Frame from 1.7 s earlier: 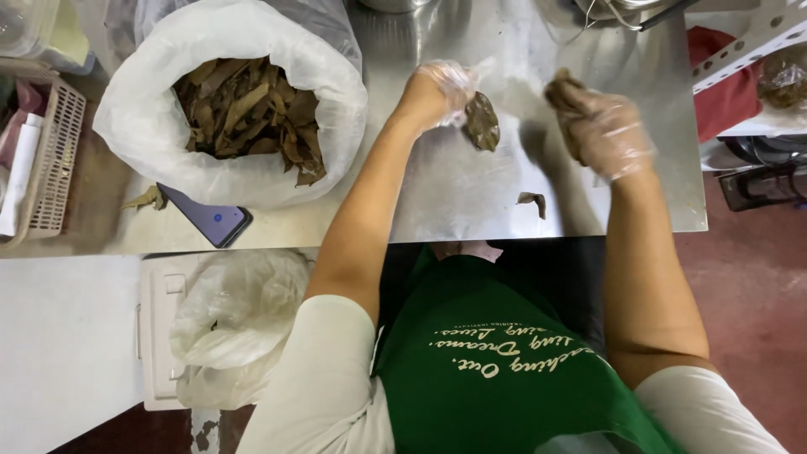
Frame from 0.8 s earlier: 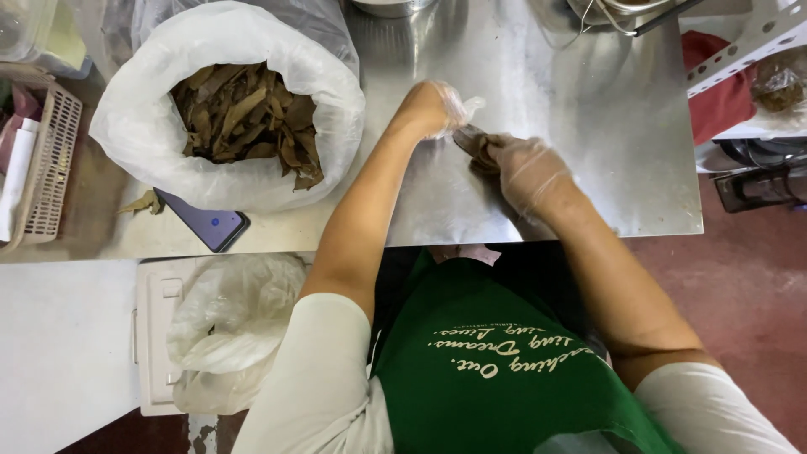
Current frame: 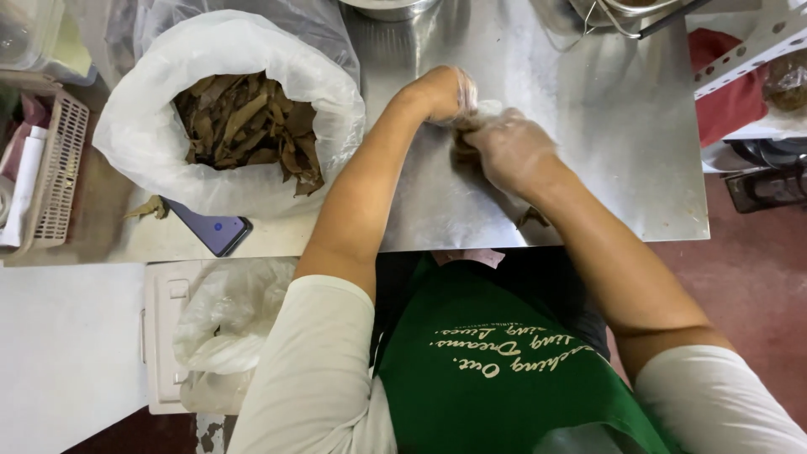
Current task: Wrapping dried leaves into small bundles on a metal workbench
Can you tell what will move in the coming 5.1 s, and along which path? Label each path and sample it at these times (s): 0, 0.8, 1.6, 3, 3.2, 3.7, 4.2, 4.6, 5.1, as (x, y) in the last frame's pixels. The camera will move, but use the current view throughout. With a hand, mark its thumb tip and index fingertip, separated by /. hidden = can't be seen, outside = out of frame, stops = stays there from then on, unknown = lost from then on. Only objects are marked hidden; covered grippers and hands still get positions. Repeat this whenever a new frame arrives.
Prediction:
crumpled brown cloth: (469, 139) (478, 145) (588, 95) (516, 125) (493, 122) (492, 129) (489, 130) (486, 132) (489, 141)
narrow dried bay leaf: (532, 217) (532, 217) (532, 217) (464, 121) hidden hidden hidden hidden hidden
left hand: (464, 118)/(466, 119) (463, 110)/(473, 115) outside (465, 125)/(464, 124) (477, 134)/(475, 133) (476, 150)/(479, 142) (476, 150)/(480, 146) (472, 142)/(469, 139) (472, 142)/(472, 136)
right hand: (491, 148)/(469, 147) (473, 163)/(468, 154) (596, 114)/(587, 91) (506, 133)/(505, 114) (477, 133)/(479, 113) (472, 136)/(478, 136) (479, 127)/(483, 137) (474, 137)/(485, 144) (489, 116)/(494, 142)

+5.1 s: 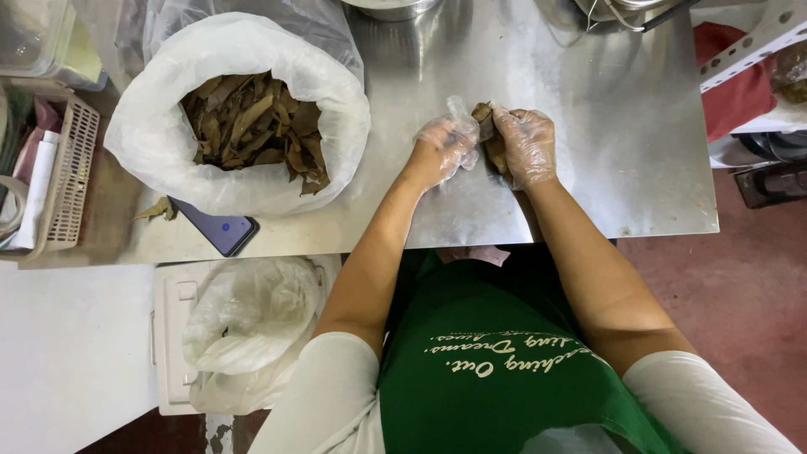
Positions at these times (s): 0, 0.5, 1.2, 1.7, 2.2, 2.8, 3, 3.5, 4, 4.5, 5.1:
crumpled brown cloth: (492, 139) (504, 135) (475, 149) (513, 143) (482, 144) (568, 117) (562, 118) (560, 124) (566, 120) (569, 118) (554, 125)
narrow dried bay leaf: hidden (485, 128) (480, 139) (477, 146) (490, 101) (514, 24) hidden hidden hidden hidden hidden
left hand: (474, 141)/(475, 134) (476, 132)/(473, 126) (453, 145)/(449, 139) (462, 149)/(459, 148) (467, 151)/(461, 151) (496, 38)/(484, 42) outside (452, 143)/(466, 150) (255, 106)/(250, 100) (240, 109)/(246, 111) (493, 123)/(484, 115)
right hand: (492, 113)/(496, 139) (513, 101)/(507, 116) (459, 159)/(454, 162) (518, 152)/(522, 157) (479, 152)/(471, 154) (575, 118)/(571, 117) (569, 118)/(561, 114) (568, 121)/(565, 117) (575, 117)/(574, 110) (578, 121)/(569, 106) (556, 119)/(554, 116)

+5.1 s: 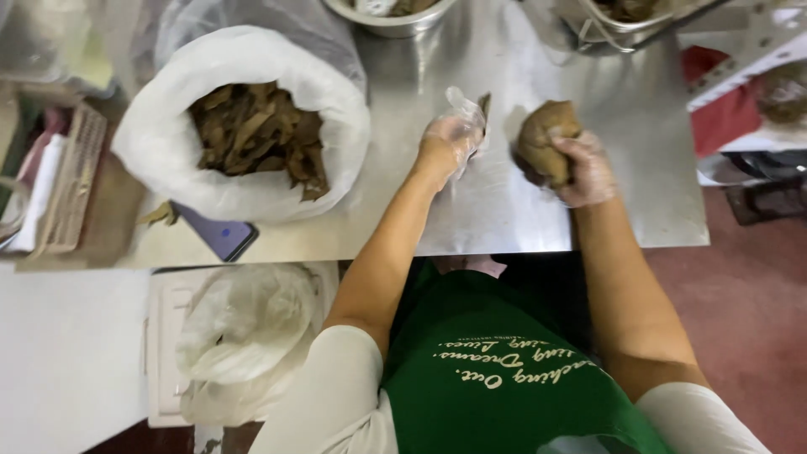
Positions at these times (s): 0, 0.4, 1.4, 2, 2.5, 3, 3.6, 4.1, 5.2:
crumpled brown cloth: (546, 141) (505, 144) (510, 153) (515, 146) (541, 136) (479, 154) (491, 142) (506, 133) (485, 170)
pointed dried bay leaf: (484, 111) hidden hidden (493, 140) (471, 140) (465, 148) (473, 159) (473, 152) (475, 170)
left hand: (489, 138)/(480, 131) (493, 140)/(492, 134) (502, 151)/(496, 150) (483, 142)/(477, 155) (456, 158)/(452, 158) (463, 177)/(462, 172) (464, 178)/(462, 167) (458, 174)/(459, 165) (482, 191)/(476, 194)
right hand: (548, 135)/(546, 133) (485, 137)/(496, 135) (493, 140)/(501, 141) (500, 130)/(507, 138) (521, 125)/(534, 133) (470, 155)/(478, 156) (489, 142)/(493, 134) (511, 119)/(518, 132) (488, 175)/(487, 176)

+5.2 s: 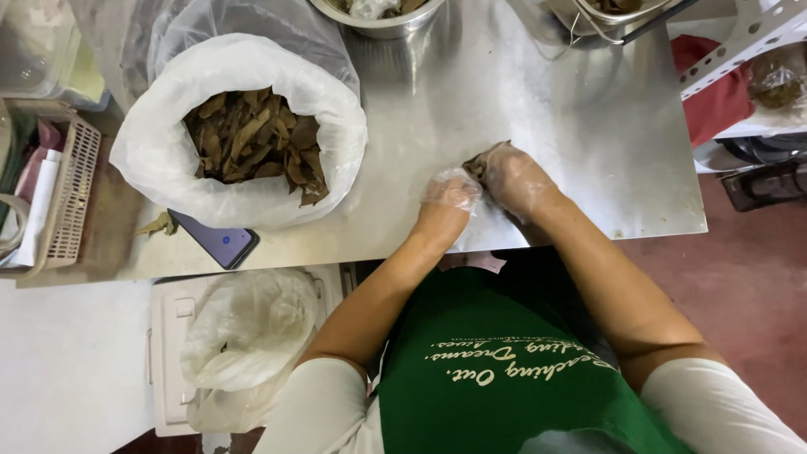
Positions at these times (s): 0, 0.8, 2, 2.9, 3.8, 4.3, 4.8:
crumpled brown cloth: (482, 166) (479, 154) (547, 113) (564, 118) (526, 125) (446, 168) (431, 195)
pointed dried bay leaf: (472, 168) hidden (475, 161) (502, 56) hidden hidden hidden
left hand: (480, 188)/(474, 191) (475, 189)/(472, 191) (463, 193)/(464, 195) (471, 114)/(460, 116) (433, 67)/(447, 53) (435, 94)/(434, 81) (398, 107)/(426, 93)
right hand: (484, 171)/(483, 173) (482, 149)/(488, 151) (513, 119)/(532, 115) (549, 90)/(543, 96) (517, 117)/(510, 113) (426, 168)/(433, 160) (405, 218)/(420, 210)

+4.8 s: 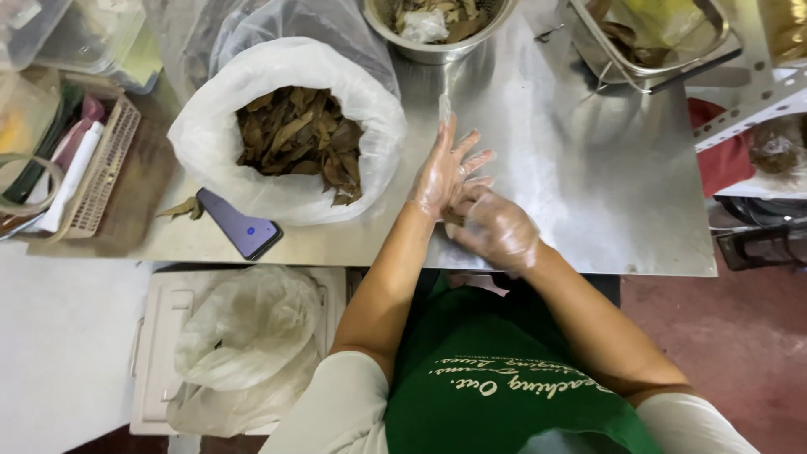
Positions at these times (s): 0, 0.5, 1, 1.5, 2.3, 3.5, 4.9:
crumpled brown cloth: (460, 209) (561, 189) (559, 196) (560, 196) (503, 176) (508, 213) (501, 212)
large dried bay leaf: hidden hidden hidden (412, 139) hidden (506, 177) (503, 174)
left hand: (438, 124)/(461, 116) (322, 157)/(307, 152) (318, 132)/(311, 135) (409, 145)/(400, 134) (504, 176)/(495, 184) (510, 139)/(495, 144) (502, 135)/(490, 138)
right hand: (433, 228)/(448, 222) (578, 159)/(569, 173) (568, 169)/(562, 179) (572, 168)/(563, 183) (507, 169)/(508, 169) (509, 209)/(512, 213) (510, 203)/(508, 208)

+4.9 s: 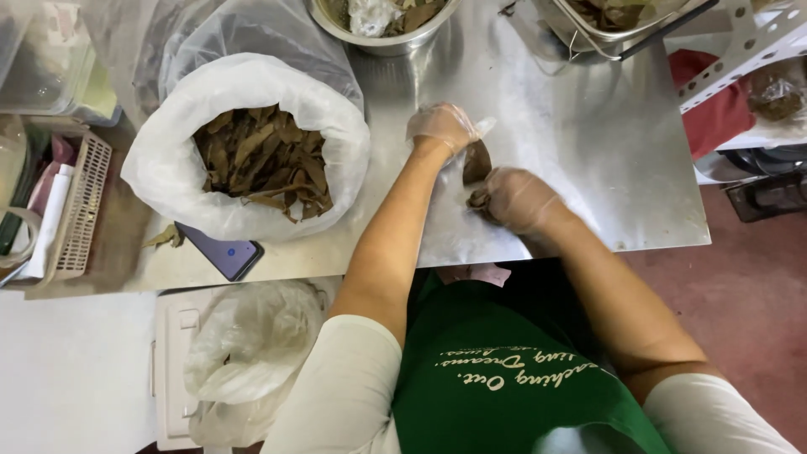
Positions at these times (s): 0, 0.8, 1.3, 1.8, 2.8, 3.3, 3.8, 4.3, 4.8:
crumpled brown cloth: (482, 201) (514, 170) (515, 174) (520, 182) (545, 194) (448, 161) (447, 157) (480, 205) (544, 165)
large dried bay leaf: (477, 163) (469, 161) (532, 126) (545, 118) (497, 138) (441, 153) (448, 163) (458, 175) outside
left hand: (469, 123)/(460, 126) (472, 120)/(461, 125) (519, 124)/(497, 132) (547, 129)/(542, 105) (500, 121)/(487, 115) (437, 162)/(443, 140) (441, 142)/(435, 142) (460, 158)/(443, 154) outside
right hand: (489, 191)/(488, 196) (499, 181)/(498, 188) (508, 167)/(508, 174) (515, 171)/(522, 177) (527, 181)/(529, 190) (449, 162)/(452, 161) (454, 157)/(451, 158) (486, 197)/(487, 203) (555, 154)/(537, 151)

